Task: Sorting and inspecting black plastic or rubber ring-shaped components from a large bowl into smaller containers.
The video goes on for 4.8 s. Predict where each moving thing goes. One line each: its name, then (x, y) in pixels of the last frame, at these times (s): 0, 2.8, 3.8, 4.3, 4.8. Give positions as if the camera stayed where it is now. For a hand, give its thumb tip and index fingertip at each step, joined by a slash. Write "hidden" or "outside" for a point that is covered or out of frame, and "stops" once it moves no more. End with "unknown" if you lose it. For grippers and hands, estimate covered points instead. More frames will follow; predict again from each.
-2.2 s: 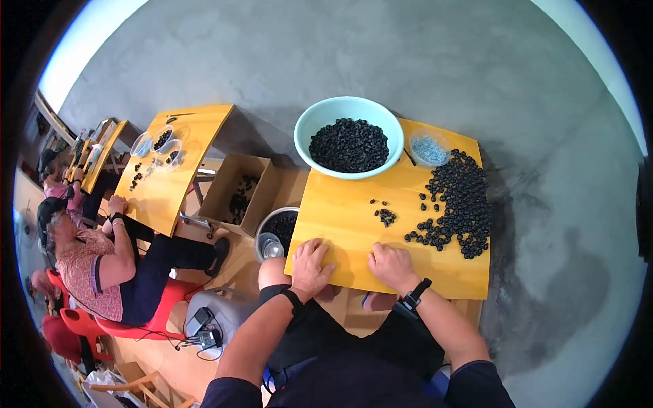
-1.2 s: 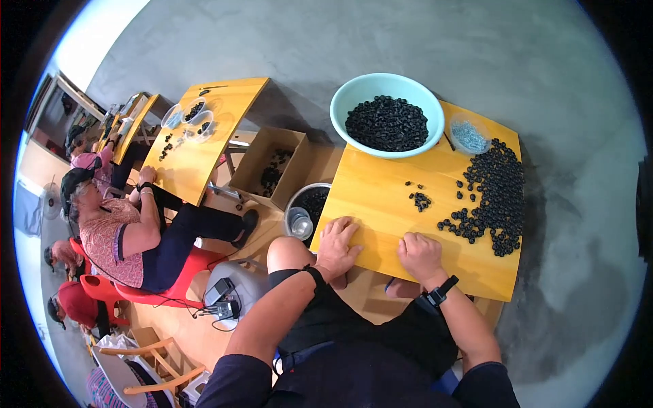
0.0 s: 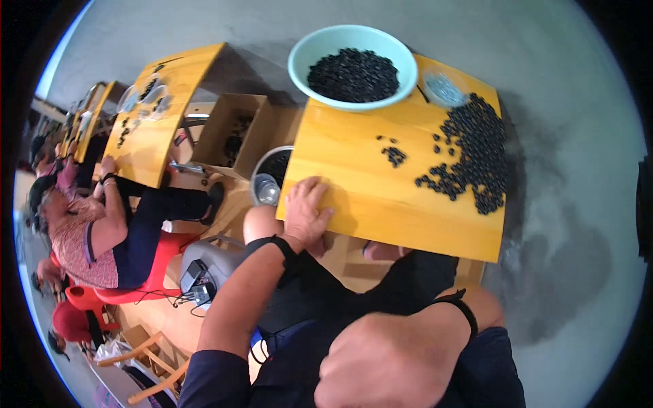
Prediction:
large steel basin of black rings: (278, 173) (296, 189) (284, 191) (239, 174) (232, 168)
small steel bowl: (268, 193) (268, 193) (258, 194) (210, 181) (194, 181)
clear plastic container: (265, 188) (265, 188) (252, 187) (203, 162) (202, 138)
left hand: (331, 213)/(328, 187) (288, 224)/(284, 221) (262, 225)/(260, 225) (218, 214)/(217, 213) (212, 220)/(209, 219)

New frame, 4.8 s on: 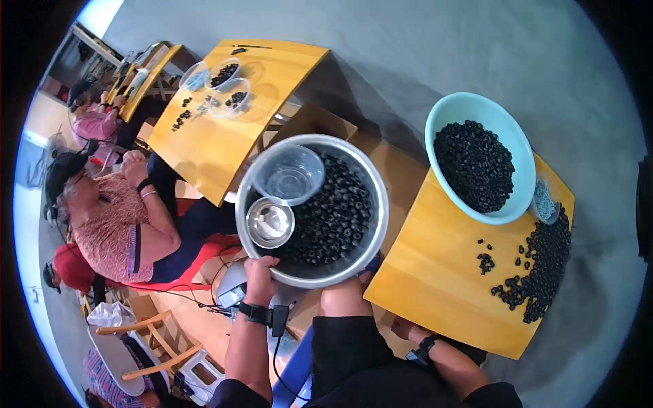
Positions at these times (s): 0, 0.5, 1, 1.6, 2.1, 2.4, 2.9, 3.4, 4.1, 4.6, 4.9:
large steel basin of black rings: (312, 211) (324, 238) (341, 286) (351, 297) (352, 299) (351, 301) (357, 302) (355, 303) (352, 299) stops
small steel bowl: (270, 222) (274, 255) (291, 294) (302, 293) (308, 289) (306, 288) (311, 289) (307, 291) (301, 289) (296, 288) (291, 292)
clear plastic container: (289, 174) (317, 204) (346, 255) (367, 267) (375, 279) (370, 281) (414, 246) (370, 290) (407, 268) (564, 204) (588, 198)
left hand: (277, 260)/(274, 259) (280, 297)/(279, 294) (288, 334)/(290, 321) (291, 332)/(292, 331) (289, 331)/(291, 329) (290, 329)/(290, 327) (291, 330)/(295, 323) (292, 332)/(292, 326) (288, 331)/(291, 321) (283, 330)/(290, 315) (282, 333)/(288, 316)
right hand: (390, 325)/(393, 325) (402, 333)/(405, 332) (393, 339)/(387, 327) (441, 356)/(442, 352) (399, 284)/(418, 268) (399, 278)/(406, 273) (446, 252)/(446, 234) (404, 279)/(407, 283) (441, 266)/(435, 260) (566, 226)/(562, 222) (585, 216)/(582, 216)

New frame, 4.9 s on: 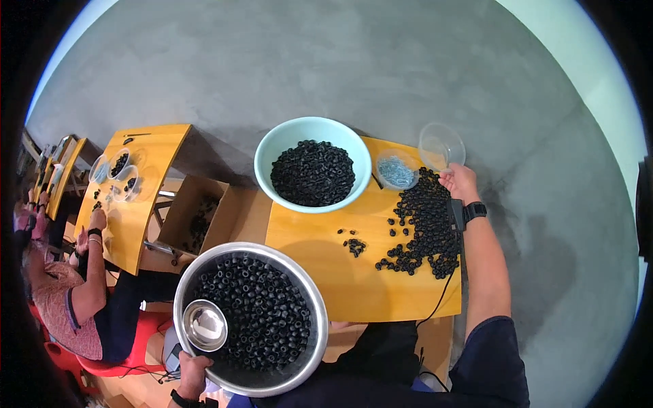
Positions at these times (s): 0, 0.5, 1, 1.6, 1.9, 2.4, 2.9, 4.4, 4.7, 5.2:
large steel basin of black rings: (251, 318) (242, 321) (238, 321) (239, 324) (248, 324) (254, 319) stops
small steel bowl: (205, 325) (197, 331) (194, 335) (195, 335) (200, 333) (215, 325) (225, 320) (249, 314) (249, 321) (255, 332)
clear plastic container: (442, 147) (460, 156) (454, 161) (450, 166) (447, 168) (435, 167) stops
left hand: (210, 362)/(210, 346) (204, 367)/(203, 353) (206, 370)/(205, 355) (206, 367)/(201, 367) (210, 364)/(210, 359) (215, 364)/(213, 358) (219, 357)/(217, 358) (223, 352)/(225, 345) stops
right hand: (449, 163)/(447, 165) (464, 168)/(461, 170) (458, 172)/(456, 175) (456, 175)/(456, 177) (453, 171)/(452, 176) (328, 251)/(326, 242) (236, 308)/(236, 297) (252, 320)/(253, 304) (247, 316)/(263, 314) (242, 310)/(247, 316)

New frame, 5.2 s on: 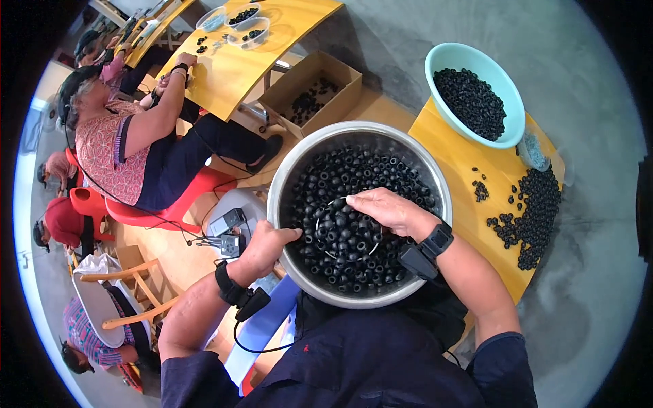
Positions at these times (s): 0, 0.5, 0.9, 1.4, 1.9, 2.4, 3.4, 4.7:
large steel basin of black rings: (359, 214) (359, 214) (361, 213) (359, 213) (357, 212) (344, 209) (337, 207) (295, 136)
small steel bowl: (348, 228) (350, 222) (352, 213) (355, 209) (351, 212) (384, 188) (448, 177) (450, 180)
left hand: (300, 231)/(305, 227) (299, 238)/(302, 232) (295, 243)/(296, 240) (297, 238)/(298, 236) (293, 240)/(296, 237) (283, 246)/(289, 233) (277, 249)/(282, 232) (258, 183)/(257, 178)
right hand: (350, 198)/(345, 208) (350, 194)/(345, 201) (356, 182)/(346, 191) (358, 179)/(347, 189) (356, 177)/(347, 191) (399, 151)/(379, 163) (468, 160)/(454, 165) (475, 171)/(470, 173)

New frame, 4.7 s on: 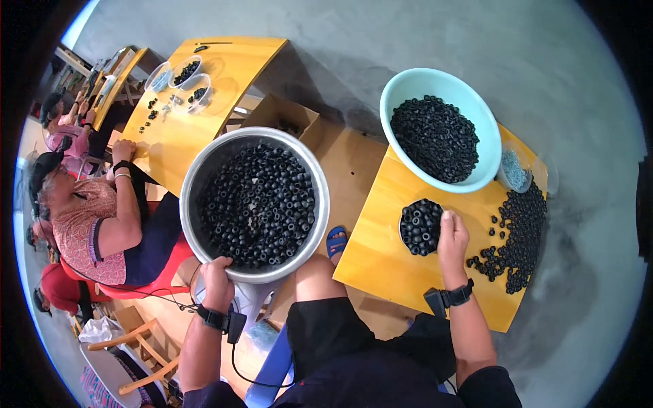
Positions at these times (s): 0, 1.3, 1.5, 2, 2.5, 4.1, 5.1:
large steel basin of black rings: (255, 205) (319, 198) (317, 204) (312, 213) (316, 195) stops
small steel bowl: (422, 226) (428, 238) (431, 243) (438, 254) (434, 243) (435, 268) hidden
left hand: (229, 260)/(228, 254) (291, 223)/(291, 226) (289, 225)/(289, 228) (279, 227)/(271, 224) (302, 217)/(303, 209) (344, 178)/(344, 170) (345, 171)/(343, 168)
right hand: (448, 215)/(443, 214) (430, 299)/(442, 277) (430, 301)/(442, 278) (438, 312)/(451, 282) (437, 292)/(446, 275) (446, 302)/(445, 299) (450, 300)/(450, 299)

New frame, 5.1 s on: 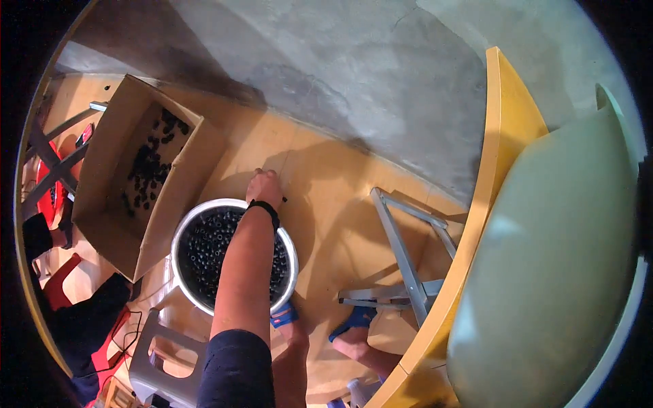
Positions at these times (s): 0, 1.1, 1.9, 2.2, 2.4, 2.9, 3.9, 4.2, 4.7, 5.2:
small black plastic piece: (285, 199) hidden hidden hidden hidden hidden (456, 389) (461, 378) (468, 382) (468, 382)
left hand: (274, 186)/(270, 178) (281, 191)/(283, 190) (283, 193)/(283, 192) (286, 191)/(284, 190) (271, 234)/(270, 233) outside (454, 379)/(449, 378) (458, 370)/(453, 366) outside outside/(379, 398)
right hand: outside/(442, 405) outside/(438, 404) (443, 399)/(439, 394) (443, 405)/(437, 400) outside outside/(423, 406) outside/(427, 406) outside/(423, 406) (452, 407)/(449, 403) (439, 407)/(441, 378)

